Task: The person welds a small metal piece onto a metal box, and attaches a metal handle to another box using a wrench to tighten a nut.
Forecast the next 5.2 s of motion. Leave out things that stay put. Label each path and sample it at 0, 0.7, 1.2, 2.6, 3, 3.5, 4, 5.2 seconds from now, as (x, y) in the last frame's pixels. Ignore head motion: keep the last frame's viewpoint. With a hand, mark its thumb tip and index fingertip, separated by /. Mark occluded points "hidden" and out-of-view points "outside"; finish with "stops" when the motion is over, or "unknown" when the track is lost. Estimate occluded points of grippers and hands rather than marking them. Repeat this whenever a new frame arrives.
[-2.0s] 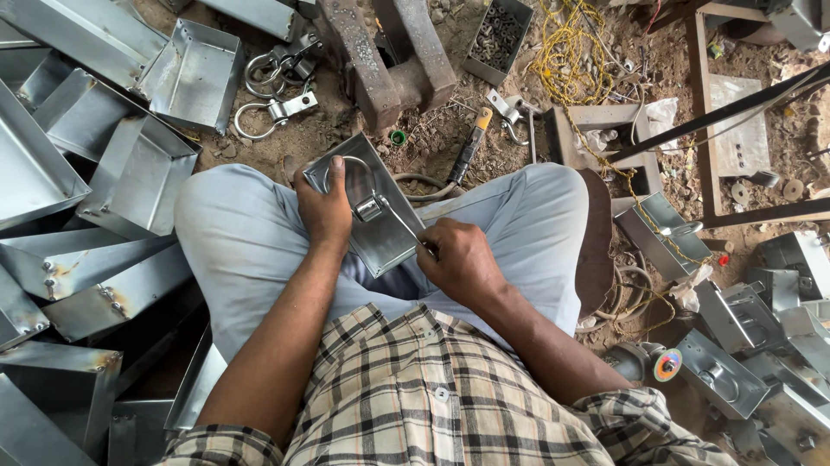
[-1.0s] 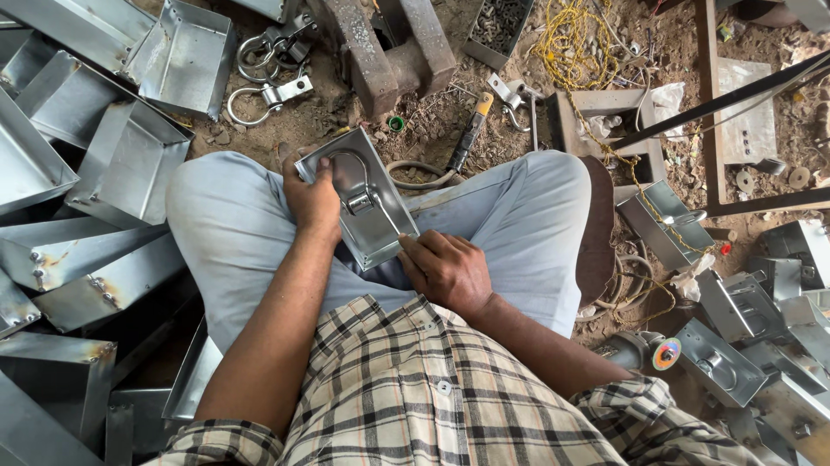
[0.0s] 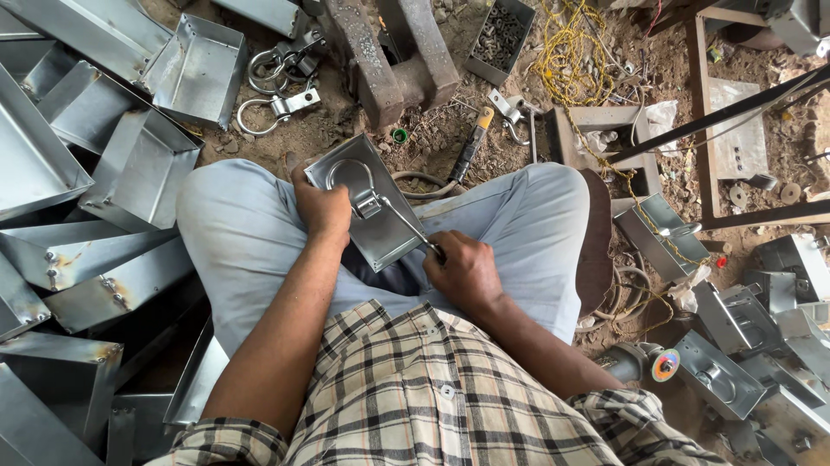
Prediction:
steel open-ended wrench: (412, 228) (393, 232) (416, 218) (410, 196) (406, 178) (407, 177) (406, 175) (408, 242)
left hand: (343, 187)/(315, 161) (340, 193)/(305, 162) (339, 189)/(299, 164) (342, 185)/(318, 160) (341, 189)/(318, 159) (346, 190)/(318, 147) (341, 188)/(305, 142) (346, 187)/(326, 154)
right hand: (430, 250)/(431, 243) (399, 273)/(400, 252) (432, 237)/(437, 227) (423, 203)/(425, 194) (420, 181)/(417, 173) (414, 182)/(411, 171) (408, 182)/(406, 171) (416, 238)/(415, 229)

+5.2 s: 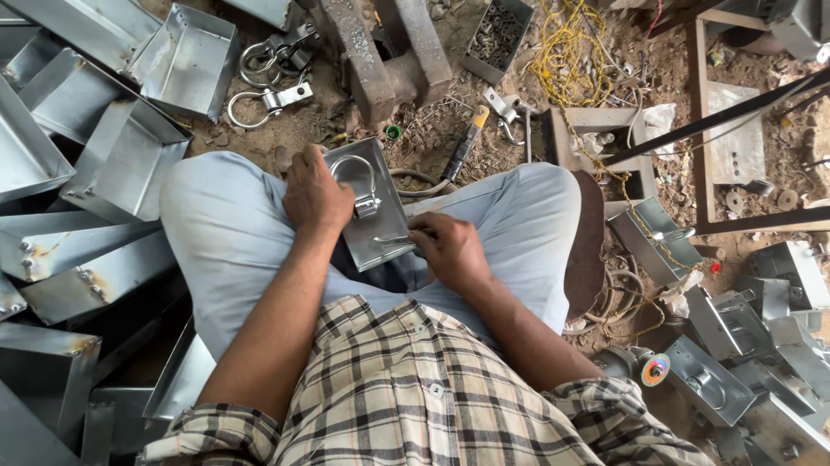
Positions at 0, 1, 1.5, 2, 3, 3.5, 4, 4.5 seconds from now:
metal box with ring handle: (367, 205) (377, 224) (379, 224) (383, 221) (380, 223) (383, 222) (381, 223) (374, 223)
steel open-ended wrench: (402, 239) (414, 235) (417, 223) (410, 199) hidden hidden hidden (401, 218)
left hand: (341, 182)/(321, 148) (363, 173)/(361, 178) (346, 175)/(347, 171) (351, 178)/(351, 171) (362, 173)/(358, 164) (360, 169)/(357, 163) (356, 168)/(351, 167) (352, 169)/(352, 159)
right hand: (411, 235)/(410, 226) (423, 236)/(427, 230) (423, 215)/(425, 212) (418, 171)/(418, 167) (401, 159)/(399, 148) (416, 171)/(414, 159) (406, 172)/(403, 162) (411, 200)/(409, 193)

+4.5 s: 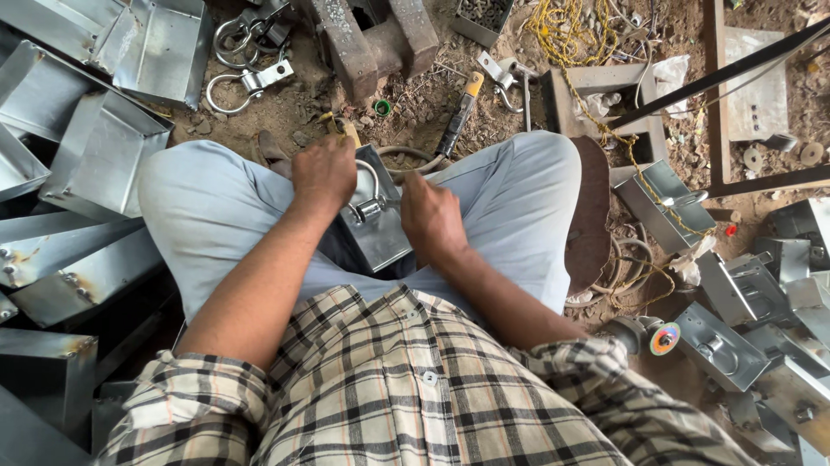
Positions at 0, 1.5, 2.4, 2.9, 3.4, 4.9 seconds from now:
metal box with ring handle: (371, 210) (380, 196) (374, 202) (378, 204) (382, 201) (347, 154)
steel open-ended wrench: (396, 205) (417, 220) (410, 230) (414, 228) (407, 226) (339, 269)
left hand: (344, 156)/(344, 145) (381, 174)/(387, 177) (346, 153)/(346, 154) (367, 161)/(381, 145) (369, 174)/(371, 174) (340, 154)/(347, 131)
right hand: (404, 185)/(402, 178) (431, 230)/(424, 219) (428, 244)/(421, 237) (429, 236)/(419, 229) (424, 234)/(418, 225) (369, 261)/(360, 258)

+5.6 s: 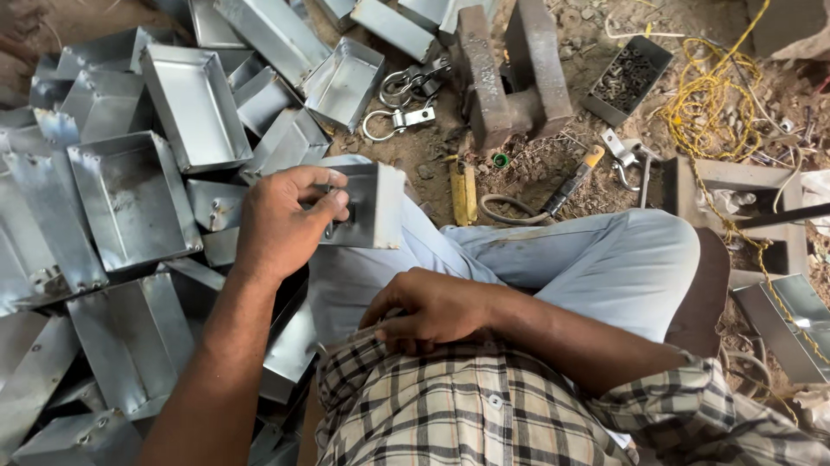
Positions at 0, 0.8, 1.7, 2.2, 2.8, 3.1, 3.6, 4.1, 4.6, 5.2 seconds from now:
metal box with ring handle: (345, 206) (364, 211) (359, 217) (366, 213) (372, 207) (365, 216) (366, 229) (371, 226) (414, 226) (480, 237)
steel open-ended wrench: (353, 343) (374, 254) (383, 316) (374, 365) (366, 315) (412, 253) (461, 205) (440, 198) (477, 168) (509, 148)
left hand: (345, 198)/(346, 182) (350, 205)/(350, 198) (351, 209)/(350, 204) (356, 209)/(356, 204) (365, 199)/(360, 191) (345, 213)/(333, 186) (360, 219)/(337, 231) (317, 209)/(325, 213) (335, 273)/(365, 211) (436, 277)/(419, 276)
right hand: (384, 334)/(365, 333) (396, 274)/(386, 264) (400, 292)/(394, 289) (397, 327)/(388, 324) (396, 310)/(387, 303) (453, 263)/(434, 251) (436, 238)/(453, 219) (424, 240)/(442, 220) (473, 200)/(467, 188) (509, 178)/(503, 170)

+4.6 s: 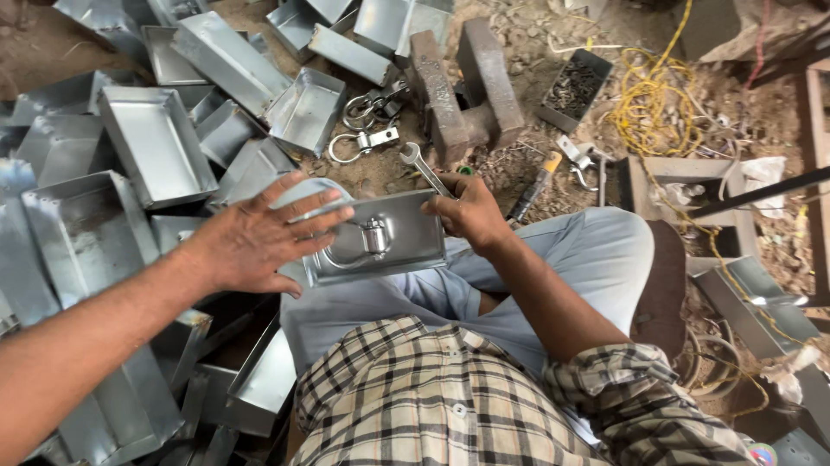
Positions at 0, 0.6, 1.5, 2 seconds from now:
metal box with ring handle: (373, 237) (438, 241) (423, 156) (460, 104)
steel open-ended wrench: (428, 173) (455, 152) (645, 196) (604, 210)
left hand: (299, 292)/(323, 228) (399, 284)/(383, 286) (439, 221)/(396, 209) (479, 169)/(451, 149)
right hand: (428, 206)/(422, 194) (459, 181)/(453, 174) (655, 211)/(654, 214) (598, 228)/(609, 209)

